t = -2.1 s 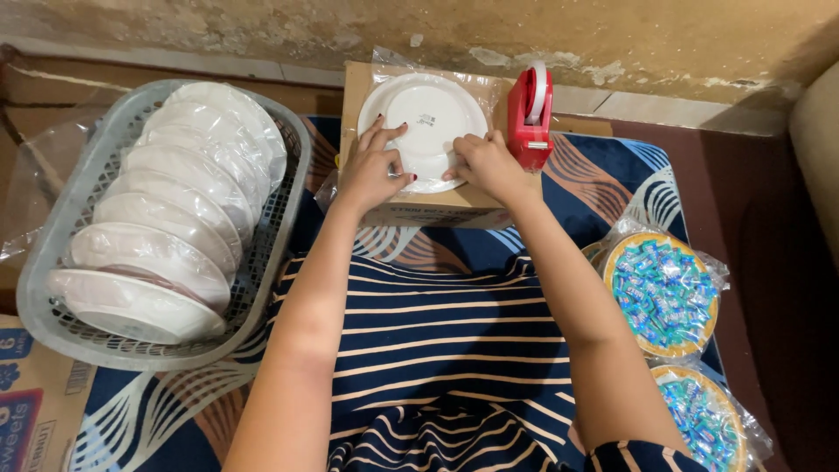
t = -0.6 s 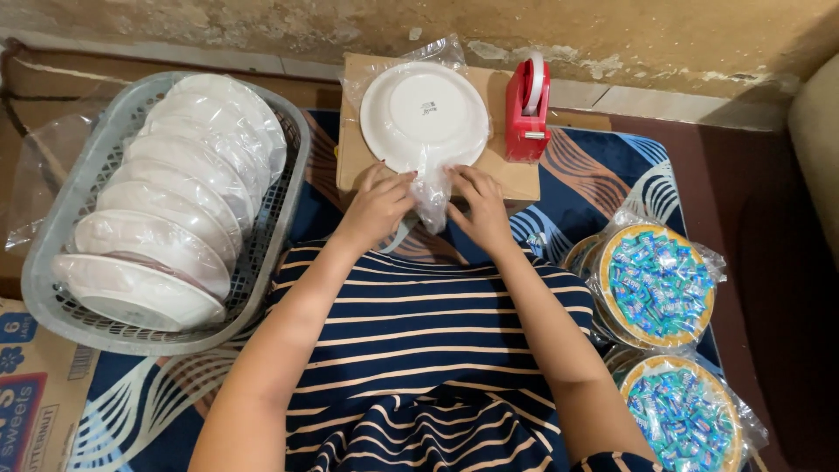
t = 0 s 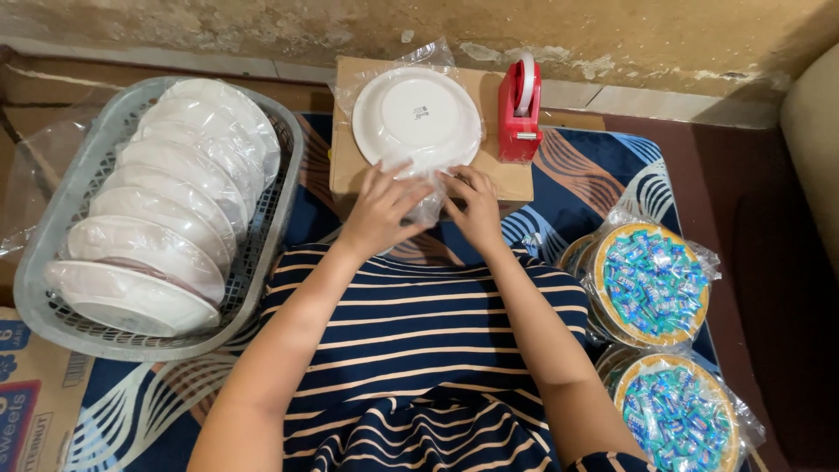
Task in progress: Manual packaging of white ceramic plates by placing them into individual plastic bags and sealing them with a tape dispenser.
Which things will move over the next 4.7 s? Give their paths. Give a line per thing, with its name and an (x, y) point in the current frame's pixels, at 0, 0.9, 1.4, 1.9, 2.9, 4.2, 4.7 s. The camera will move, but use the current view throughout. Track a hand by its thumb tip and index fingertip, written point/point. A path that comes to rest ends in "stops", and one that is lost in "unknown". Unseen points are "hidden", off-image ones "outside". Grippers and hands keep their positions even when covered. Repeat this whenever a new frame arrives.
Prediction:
left hand: (433, 224)/(433, 188) (418, 215)/(410, 170) (391, 174)/(403, 172) (413, 160)/(407, 162) (427, 187)/(436, 165) (404, 174)/(412, 174) (404, 174)/(412, 172)
right hand: (442, 200)/(438, 175) (444, 191)/(445, 187) (423, 185)/(431, 183) (433, 180)/(443, 178) (434, 193)/(444, 191) (420, 196)/(449, 141) (424, 178)/(433, 167)

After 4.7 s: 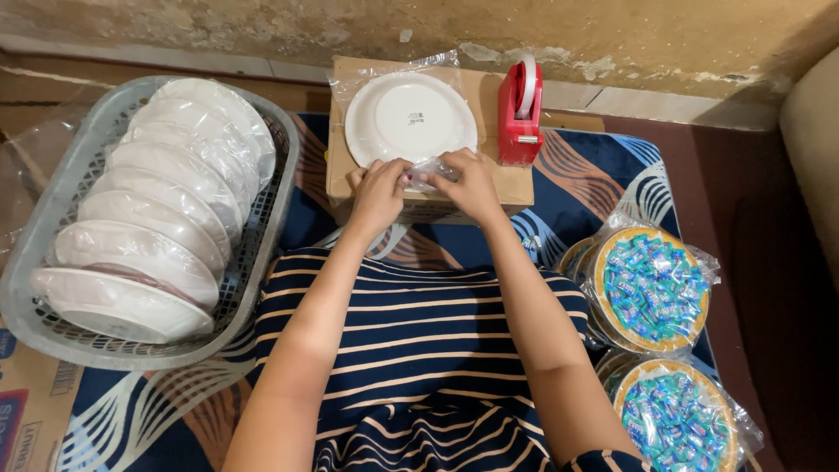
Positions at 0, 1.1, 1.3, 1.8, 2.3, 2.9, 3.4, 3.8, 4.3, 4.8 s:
left hand: (406, 175)/(414, 173) (421, 163)/(418, 145) (429, 162)/(421, 134) (424, 161)/(419, 150) (440, 156)/(415, 106) (437, 143)/(418, 112) stops
right hand: (426, 179)/(435, 168) (435, 163)/(465, 133) (435, 162)/(468, 131) (439, 149)/(457, 132) (440, 149)/(445, 131) (543, 138)/(542, 134) (526, 126)/(529, 126) (544, 122)/(538, 122) (532, 157)/(530, 155) (527, 156)/(522, 163)

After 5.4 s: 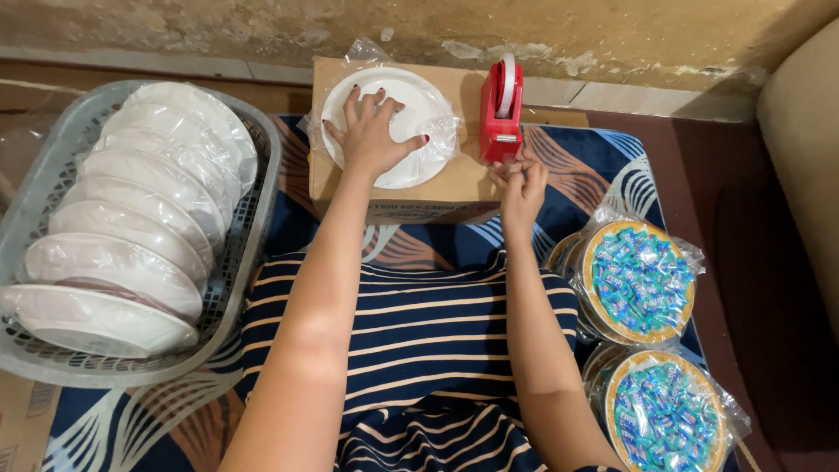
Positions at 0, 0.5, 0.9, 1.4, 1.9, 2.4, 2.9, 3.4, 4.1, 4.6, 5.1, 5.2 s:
right hand: (518, 171)/(515, 175) (428, 174)/(427, 174) (428, 177)/(424, 171) (425, 178)/(423, 170) (422, 175)/(430, 172) (433, 177)/(429, 175) (432, 179)/(433, 161) (436, 176)/(420, 161) (426, 174)/(417, 157) (408, 164)/(426, 154) (448, 169)/(446, 156) (456, 174)/(455, 161)

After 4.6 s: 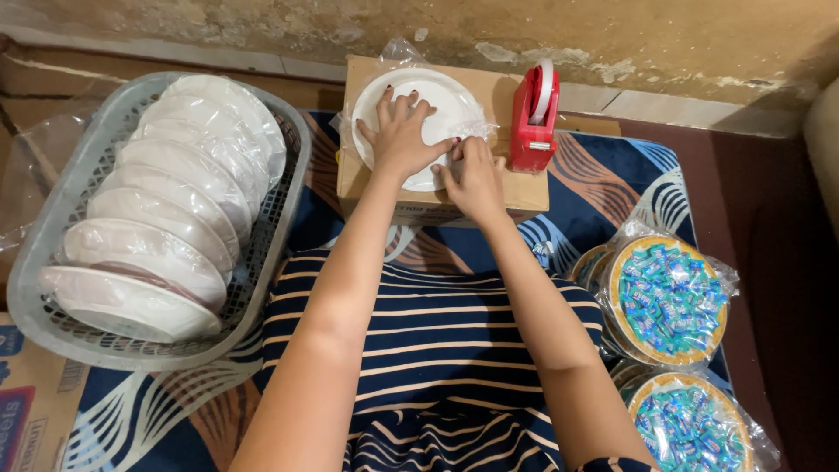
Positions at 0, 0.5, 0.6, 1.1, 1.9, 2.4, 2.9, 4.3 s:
left hand: (455, 144)/(431, 111) (461, 144)/(433, 108) (460, 142)/(433, 108) (461, 180)/(453, 140) (432, 177)/(422, 167) (443, 171)/(442, 159) (438, 160)/(433, 159) (438, 165)/(417, 147)
right hand: (436, 166)/(456, 156) (477, 172)/(476, 160) (485, 178)/(484, 165) (493, 173)/(498, 163) (483, 178)/(489, 173) (464, 180)/(498, 140) (465, 172)/(490, 160) (436, 184)/(437, 161)

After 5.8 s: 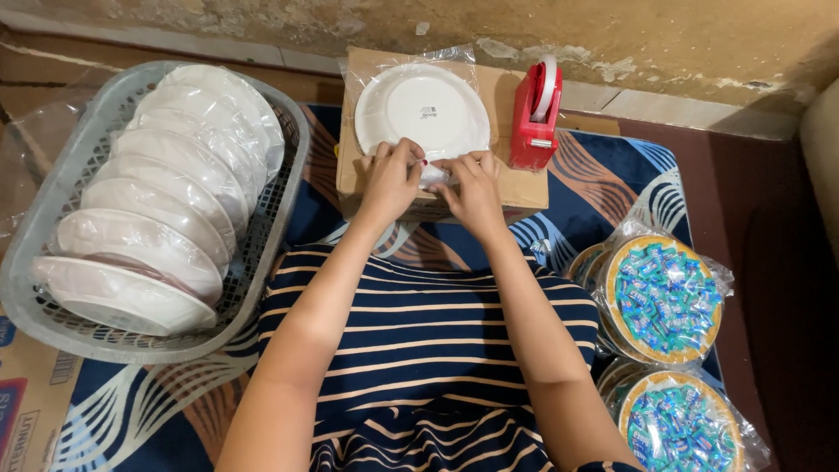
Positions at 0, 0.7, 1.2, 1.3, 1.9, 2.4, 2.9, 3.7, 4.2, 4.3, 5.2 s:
left hand: (422, 167)/(420, 157) (425, 183)/(417, 164) (423, 170)/(413, 181) (424, 166)/(413, 180) (429, 190)/(422, 178) (428, 186)/(436, 168) (426, 179)/(427, 174) (430, 174)/(424, 169) (437, 174)/(422, 165) (434, 180)/(423, 174) (431, 177)/(423, 176)
right hand: (433, 186)/(439, 166) (437, 178)/(446, 177) (436, 181)/(441, 165) (438, 180)/(440, 166) (447, 177)/(443, 170) (447, 178)/(444, 166) (445, 176)/(446, 166) (450, 167)/(453, 172) (440, 180)/(452, 171) stops

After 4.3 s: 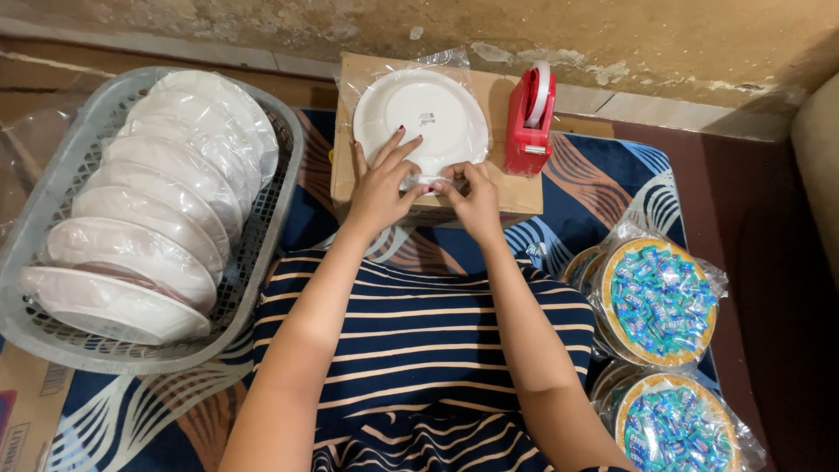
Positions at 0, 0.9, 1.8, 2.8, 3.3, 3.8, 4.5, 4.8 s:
left hand: (429, 185)/(418, 180) (426, 182)/(418, 181) (423, 185)/(425, 155) (417, 178)/(419, 152) stops
right hand: (433, 187)/(446, 178) (434, 183)/(441, 184) (433, 182)/(454, 173) (541, 141)/(535, 148) (536, 140)/(532, 142) (545, 162)/(546, 166) (524, 178)/(523, 183) (526, 179)/(523, 183)

